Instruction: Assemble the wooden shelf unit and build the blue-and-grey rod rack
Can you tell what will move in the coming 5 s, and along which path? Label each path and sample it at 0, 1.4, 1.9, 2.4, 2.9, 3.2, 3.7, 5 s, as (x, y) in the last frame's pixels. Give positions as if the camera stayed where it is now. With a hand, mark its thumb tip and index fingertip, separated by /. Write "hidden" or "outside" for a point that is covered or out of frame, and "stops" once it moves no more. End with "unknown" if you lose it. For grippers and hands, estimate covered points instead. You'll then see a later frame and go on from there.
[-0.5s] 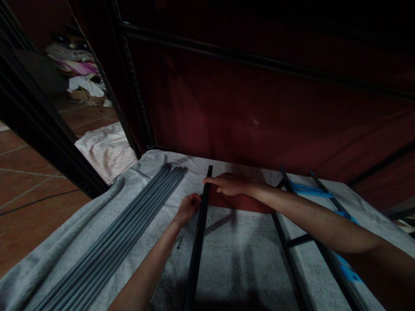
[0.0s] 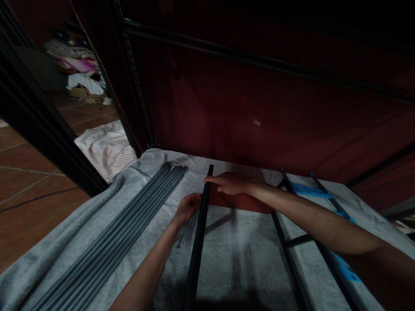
left hand: (202, 203)/(202, 200) (202, 202)/(200, 203) (202, 202)/(200, 204) (204, 199)/(199, 206) (204, 199)/(199, 205) (205, 198)/(199, 205) (202, 202)/(200, 205) (179, 214)/(182, 216)

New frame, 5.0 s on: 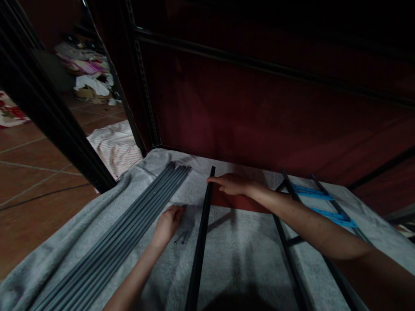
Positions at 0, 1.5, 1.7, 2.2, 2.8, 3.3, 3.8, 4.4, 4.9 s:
small metal screw: (185, 238) (202, 183) (204, 183) (204, 182) (206, 181) (209, 180) stops
left hand: (183, 211)/(186, 213) (203, 182)/(204, 183) (202, 182)/(205, 184) (204, 182)/(207, 184) (207, 183)/(207, 184) (209, 183)/(208, 183) (210, 183)/(208, 182) (214, 183)/(209, 183) (213, 182)/(209, 184)

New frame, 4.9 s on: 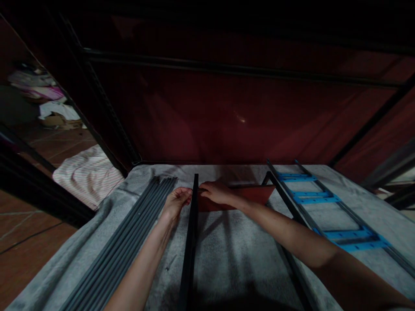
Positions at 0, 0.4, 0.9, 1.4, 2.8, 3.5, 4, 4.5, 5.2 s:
small metal screw: (171, 263) (171, 263) (171, 263) (171, 263) (171, 263) (171, 263) (171, 263) (170, 263) outside
left hand: (194, 192)/(191, 194) (190, 190)/(189, 194) (193, 190)/(191, 196) (194, 190)/(191, 195) (195, 190)/(191, 196) (193, 192)/(191, 196) (180, 213)/(181, 210) (171, 268)/(172, 269) outside
right hand: (202, 195)/(196, 192) (202, 194)/(196, 192) (202, 195)/(196, 192) (202, 195)/(197, 192) (201, 195)/(197, 191) (201, 194)/(197, 192) (204, 198)/(198, 188) (231, 205)/(220, 193) outside

